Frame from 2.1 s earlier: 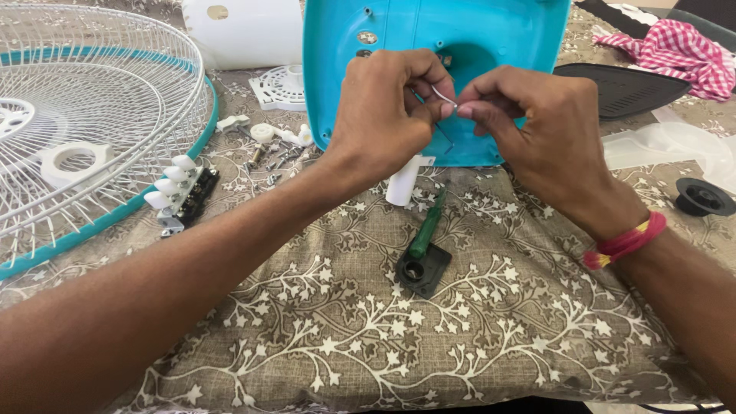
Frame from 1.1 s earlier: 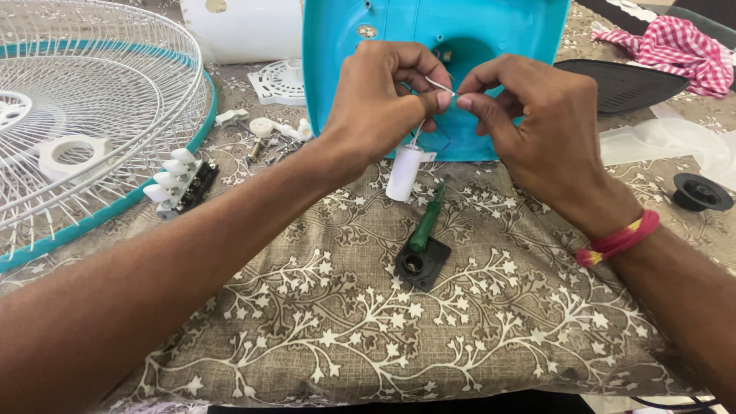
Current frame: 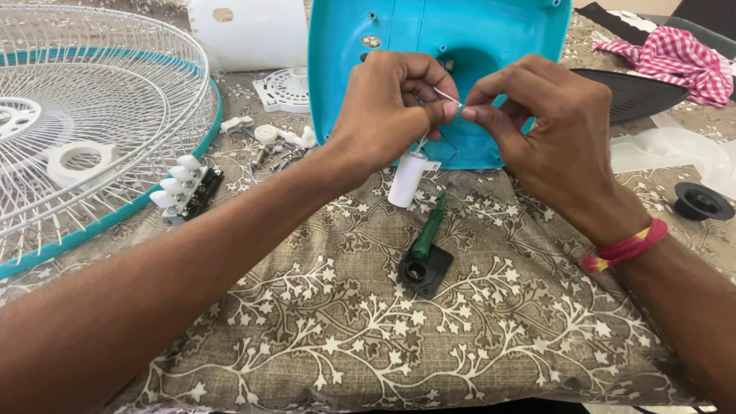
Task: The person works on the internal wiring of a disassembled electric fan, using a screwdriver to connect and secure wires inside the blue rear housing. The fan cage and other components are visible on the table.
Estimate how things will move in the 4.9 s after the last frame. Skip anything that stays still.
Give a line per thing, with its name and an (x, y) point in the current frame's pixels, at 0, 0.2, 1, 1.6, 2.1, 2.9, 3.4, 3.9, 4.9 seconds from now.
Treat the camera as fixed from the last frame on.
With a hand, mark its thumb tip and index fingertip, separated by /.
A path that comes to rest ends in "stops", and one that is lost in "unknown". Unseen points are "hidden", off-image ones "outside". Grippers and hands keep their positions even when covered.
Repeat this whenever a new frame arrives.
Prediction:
white cylindrical capacitor with wire leads: (406, 181) (404, 180) (406, 176) (413, 162) (391, 153) (378, 159) (380, 157) (379, 164) (380, 156)
left hand: (455, 108)/(450, 103) (446, 107)/(451, 95) (451, 103)/(446, 96) (435, 80)/(441, 70) (406, 73)/(416, 64) (409, 84)/(401, 96) (408, 77)/(419, 85) (420, 94)/(414, 81) (420, 88)/(420, 88)
right hand: (465, 109)/(479, 105) (466, 114)/(471, 121) (464, 104)/(477, 91) (492, 81)/(470, 99) (441, 156)/(432, 129) (459, 131)/(442, 130) (457, 110)/(461, 95) (448, 104)/(453, 102) (438, 91)/(443, 93)

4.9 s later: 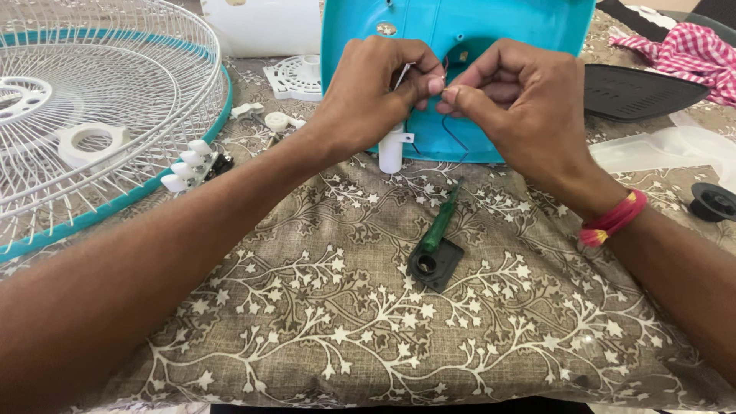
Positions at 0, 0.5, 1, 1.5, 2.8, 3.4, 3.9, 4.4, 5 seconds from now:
white cylindrical capacitor with wire leads: (391, 149) (388, 148) (392, 149) (385, 145) (387, 149) (393, 149) (390, 157) (386, 158) (398, 164)
thin yellow wire: (444, 87) (443, 82) (446, 78) hidden hidden (448, 91) (444, 103) (429, 97) (441, 98)
left hand: (435, 81)/(435, 81) (433, 74)/(431, 77) (441, 84)/(432, 79) (444, 85)/(442, 73) (449, 100)/(439, 88) (439, 84)/(447, 90) (436, 111)/(440, 116) (427, 107)/(425, 105) (438, 105)/(437, 98)
right hand: (454, 83)/(459, 86) (451, 88)/(454, 69) (453, 81)/(453, 77) (454, 83)/(460, 76) (445, 94)/(467, 89) (460, 89)/(462, 95) (453, 103)/(452, 107) (457, 101)/(457, 105) (466, 95)/(461, 114)

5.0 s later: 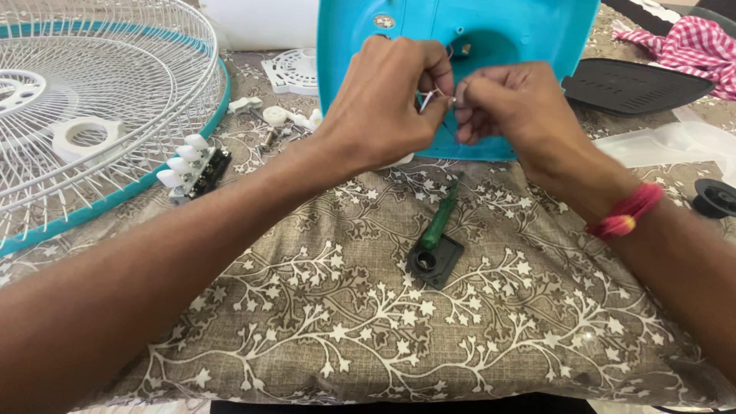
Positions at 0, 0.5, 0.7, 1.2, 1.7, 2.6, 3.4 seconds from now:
white cylindrical capacitor with wire leads: (397, 160) (385, 152) (385, 152) (377, 161) (379, 151) (375, 161) (379, 152)
thin yellow wire: (440, 92) hidden hidden hidden (424, 87) stops
left hand: (437, 100)/(436, 92) (430, 101)/(431, 103) (442, 99)/(436, 104) (430, 99)/(430, 91) (431, 96)/(429, 90) (419, 88)/(429, 82) (423, 90)/(425, 82)
right hand: (466, 89)/(460, 109) (466, 93)/(463, 78) (455, 98)/(457, 77) (458, 101)/(454, 110) (462, 78)/(460, 98) (448, 89)/(442, 108) (448, 91)/(448, 96)

